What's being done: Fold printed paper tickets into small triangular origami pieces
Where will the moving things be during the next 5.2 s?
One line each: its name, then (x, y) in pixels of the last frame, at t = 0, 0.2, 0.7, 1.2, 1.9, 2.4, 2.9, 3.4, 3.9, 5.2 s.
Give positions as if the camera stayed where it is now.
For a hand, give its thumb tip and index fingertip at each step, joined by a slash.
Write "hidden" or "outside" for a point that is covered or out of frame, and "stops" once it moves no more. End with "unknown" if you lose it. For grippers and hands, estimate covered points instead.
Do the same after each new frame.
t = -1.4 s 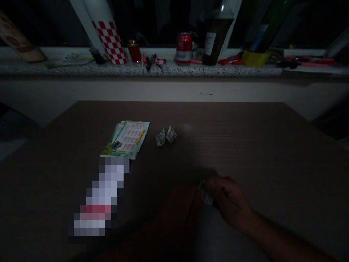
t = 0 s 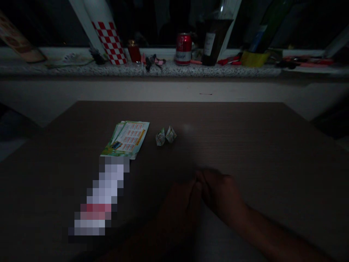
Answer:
small folded paper ticket origami: hidden (203, 186) (201, 177) (198, 179) (197, 179) (201, 182) (206, 186) (206, 186) (198, 181) (201, 197)
left hand: (199, 185)/(203, 197) (197, 183)/(202, 191) (196, 180)/(193, 194) (199, 185)/(193, 188) (199, 187)/(200, 200) (198, 184)/(200, 195) (201, 179)/(198, 198) (201, 179)/(198, 198) (189, 168)/(189, 191) (194, 185)/(192, 195)
right hand: (200, 180)/(198, 185) (202, 173)/(204, 189) (208, 172)/(208, 191) (205, 175)/(201, 175) (200, 179)/(200, 189) (204, 183)/(199, 188) (208, 175)/(215, 195) (207, 181)/(213, 199) (205, 179)/(206, 196) (205, 183)/(207, 195)

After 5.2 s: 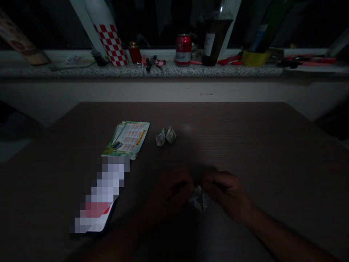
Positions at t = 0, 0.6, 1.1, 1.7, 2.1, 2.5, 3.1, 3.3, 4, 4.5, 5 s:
small folded paper ticket origami: (199, 198) (204, 179) (218, 186) (207, 189) (203, 187) (204, 189) (208, 197) (207, 200) (191, 190) (200, 184) (198, 185)
left hand: (193, 185)/(191, 196) (189, 185)/(190, 190) (211, 218)/(209, 222) (204, 189)/(203, 195) (201, 184)/(199, 191) (204, 188)/(200, 195) (206, 195)/(200, 201) (206, 199)/(200, 205) (192, 179)/(194, 189) (194, 187)/(197, 186) (195, 186)/(197, 190)
right hand: (203, 183)/(205, 196) (219, 165)/(213, 172) (221, 164)/(217, 172) (209, 173)/(205, 177) (205, 188)/(215, 205) (206, 188)/(218, 208) (209, 183)/(221, 206) (209, 181)/(221, 202) (205, 186)/(202, 182) (204, 186)/(203, 186) (203, 186)/(201, 189)

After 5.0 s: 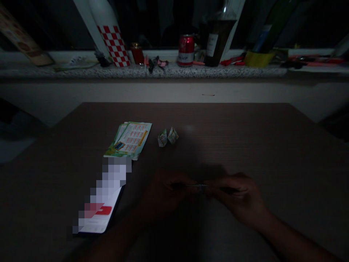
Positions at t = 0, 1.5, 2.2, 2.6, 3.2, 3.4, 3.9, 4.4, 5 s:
small folded paper ticket origami: (201, 186) (203, 183) (203, 178) (206, 176) (196, 179) (196, 179) (199, 183) (194, 182) (179, 175)
left hand: (198, 188)/(199, 192) (198, 185)/(197, 180) (202, 189)/(198, 180) (203, 190)/(201, 182) (196, 184)/(200, 185) (196, 183)/(200, 182) (198, 187)/(195, 192) (197, 184)/(195, 181) (180, 173)/(180, 176)
right hand: (206, 188)/(204, 191) (202, 185)/(202, 188) (206, 183)/(203, 169) (207, 182)/(203, 166) (205, 184)/(205, 175) (204, 184)/(208, 180) (205, 187)/(211, 185) (204, 191)/(197, 181) (184, 180)/(176, 177)

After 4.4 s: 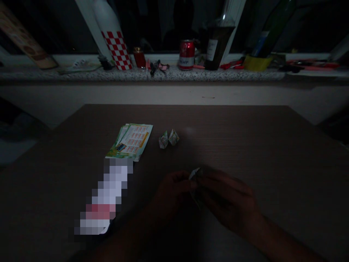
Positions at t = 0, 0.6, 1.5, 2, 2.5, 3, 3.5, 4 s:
small folded paper ticket origami: (195, 183) (181, 176) (173, 134) (174, 137) (171, 140) (174, 139) stops
green and white printed paper ticket: (134, 141) (134, 141) (134, 141) (134, 141) (134, 141) (137, 139) (134, 143) (162, 145)
left hand: (199, 185)/(196, 183) (181, 174)/(182, 177) (165, 160)/(166, 156) (166, 160)/(166, 157) (166, 167)/(163, 162) (124, 158)/(128, 155) (119, 154)/(121, 146) (139, 155)/(138, 138)
right hand: (205, 193)/(198, 182) (185, 181)/(177, 179) (174, 139)/(175, 141) (175, 142)/(176, 145) (168, 139)/(169, 142) (140, 160)/(140, 159) (141, 151)/(140, 152) (182, 145)/(185, 146)

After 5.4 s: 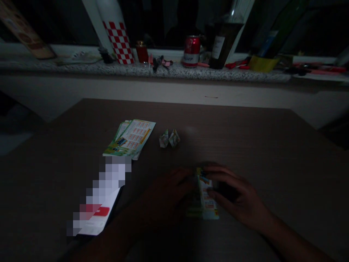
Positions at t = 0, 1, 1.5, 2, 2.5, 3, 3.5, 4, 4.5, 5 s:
left hand: (188, 198)/(200, 188) (183, 188)/(189, 178) (183, 187)/(190, 178) (182, 185)/(185, 170) (183, 185)/(183, 167) stops
right hand: (211, 191)/(205, 180) (202, 194)/(193, 188) (200, 194)/(192, 188) stops

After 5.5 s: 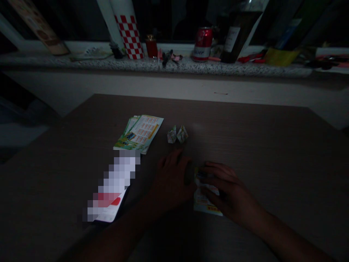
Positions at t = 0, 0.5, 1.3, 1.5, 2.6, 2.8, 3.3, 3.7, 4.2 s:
green and white printed paper ticket: (207, 191) (207, 191) (207, 193) (208, 192) (209, 192) (208, 192) (208, 191) (209, 191) (207, 178)
left hand: (191, 181)/(191, 162) (191, 182)/(191, 162) (200, 192)/(206, 190) (199, 193)/(205, 191) (198, 191)/(210, 192) (198, 193)/(210, 192) (198, 192)/(210, 192) (197, 190)/(204, 171) (197, 178)/(192, 174)
right hand: (206, 189)/(199, 181) (205, 189)/(199, 182) (208, 189)/(204, 187) (214, 187)/(212, 190) (219, 176)/(217, 176) (220, 190)/(216, 176) (224, 208)/(217, 171) (222, 198)/(213, 175) (225, 182)/(223, 182)

